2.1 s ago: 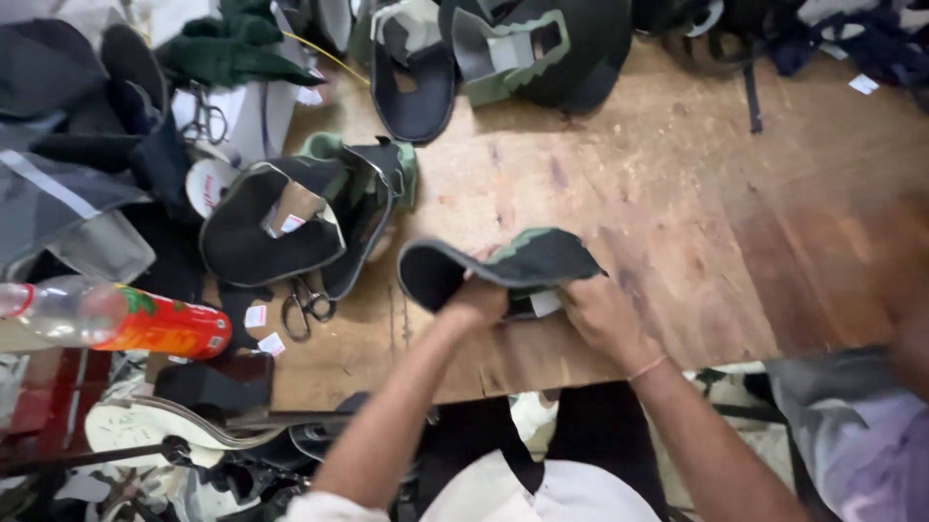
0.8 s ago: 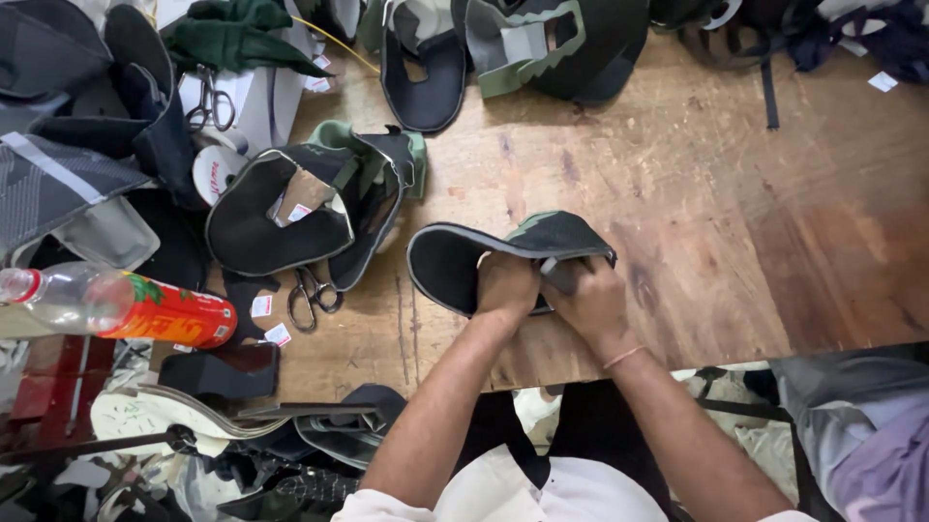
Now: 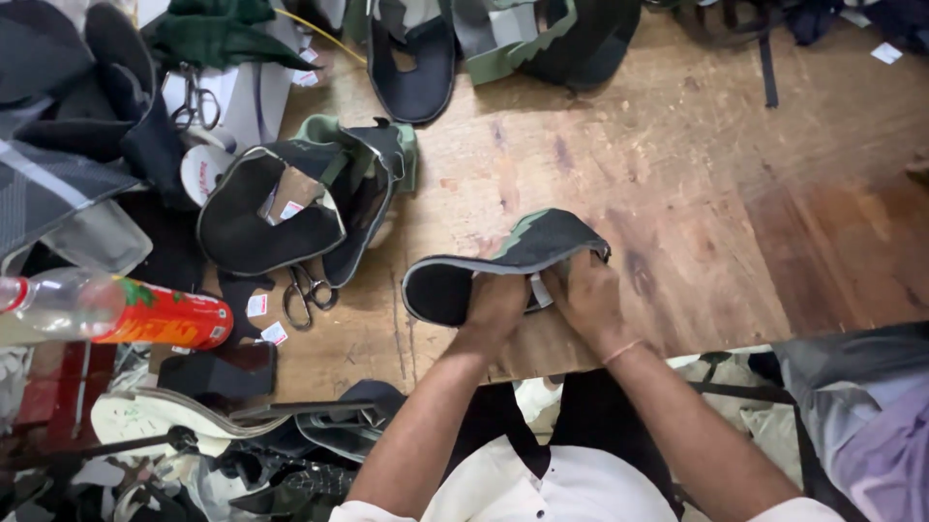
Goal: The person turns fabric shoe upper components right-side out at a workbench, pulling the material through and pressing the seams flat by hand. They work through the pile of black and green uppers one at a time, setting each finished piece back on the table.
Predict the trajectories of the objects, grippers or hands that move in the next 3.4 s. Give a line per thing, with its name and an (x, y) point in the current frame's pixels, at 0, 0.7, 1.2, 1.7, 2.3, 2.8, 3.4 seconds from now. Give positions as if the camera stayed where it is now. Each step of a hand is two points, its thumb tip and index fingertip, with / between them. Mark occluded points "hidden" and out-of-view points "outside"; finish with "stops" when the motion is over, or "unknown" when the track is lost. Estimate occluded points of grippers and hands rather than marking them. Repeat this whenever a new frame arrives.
black and green shoe upper: (505, 258) (515, 253) (512, 261) (503, 287) (503, 270) (513, 269) (545, 270)
left hand: (522, 254)/(526, 243) (529, 273)/(535, 256) (537, 262)/(537, 248) (523, 272)/(525, 253) (514, 277)/(517, 257) (544, 329)/(533, 287) (492, 288)/(492, 259)
right hand: (546, 273)/(562, 253) (562, 269)/(549, 239) (549, 290)/(554, 279) (533, 320)/(536, 289) (557, 308)/(547, 290) (545, 260)/(532, 244) (530, 343)/(537, 290)

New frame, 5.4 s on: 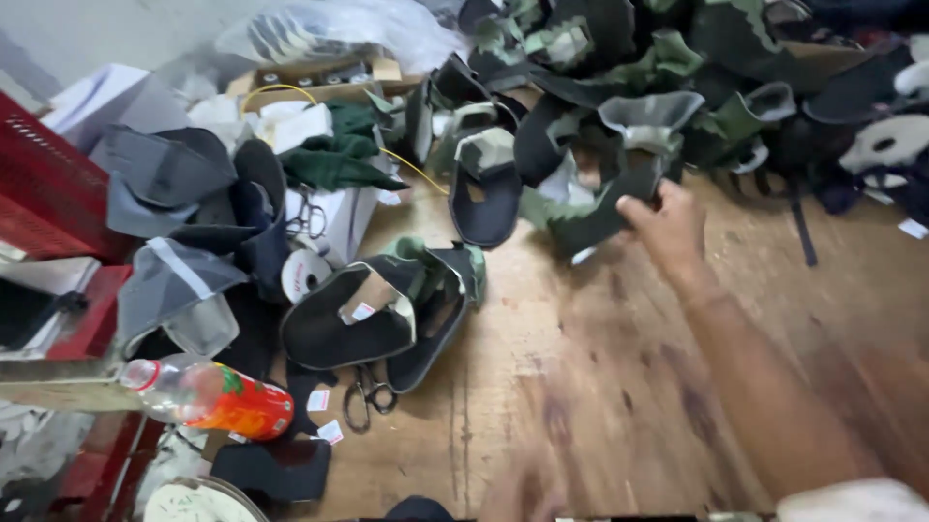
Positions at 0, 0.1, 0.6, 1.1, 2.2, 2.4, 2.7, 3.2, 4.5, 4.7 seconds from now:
black and green shoe upper: (588, 210) (596, 285) (621, 347) (621, 360) (560, 342) (551, 333) (592, 349) (593, 365) (572, 358) (572, 367)
left hand: (578, 456)/(535, 391) (594, 402)/(528, 341) (562, 395)/(562, 357) (573, 413)/(572, 353) (564, 378)/(560, 366) (567, 349)/(560, 351) (606, 377)/(604, 379) (561, 388)/(562, 384) (579, 388)/(582, 386) (578, 389)/(584, 385)
right hand: (622, 206)/(628, 200) (624, 257)/(637, 260) (622, 363)/(645, 339) (621, 365)/(634, 364) (584, 406)/(585, 373) (575, 411)/(579, 375) (582, 411)/(579, 381) (575, 417)/(578, 390) (562, 447)/(581, 390) (566, 450)/(576, 396)

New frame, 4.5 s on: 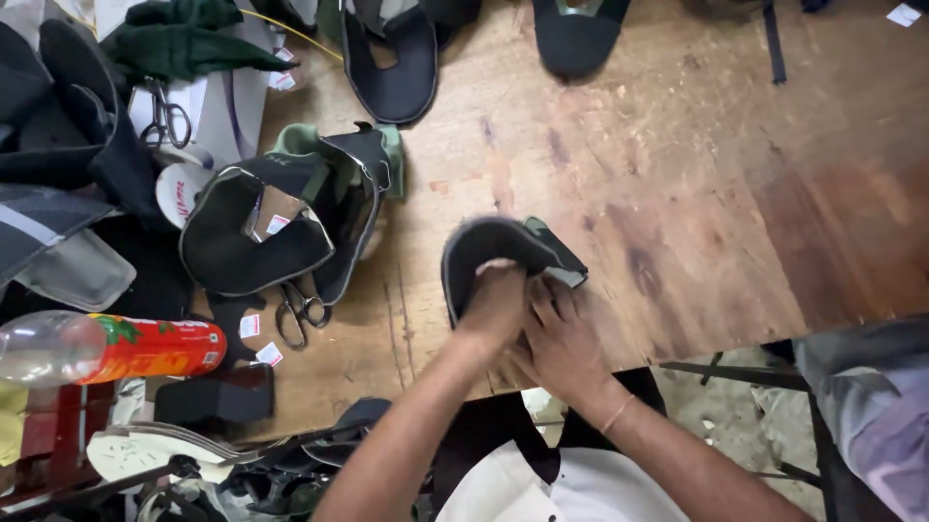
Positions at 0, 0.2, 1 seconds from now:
black and green shoe upper: (508, 261) (510, 272) (511, 241)
left hand: (526, 287)/(531, 283) (524, 288)/(533, 282) (522, 315)/(515, 294)
right hand: (508, 349)/(526, 290) (511, 353)/(520, 298) (507, 271)/(534, 243)

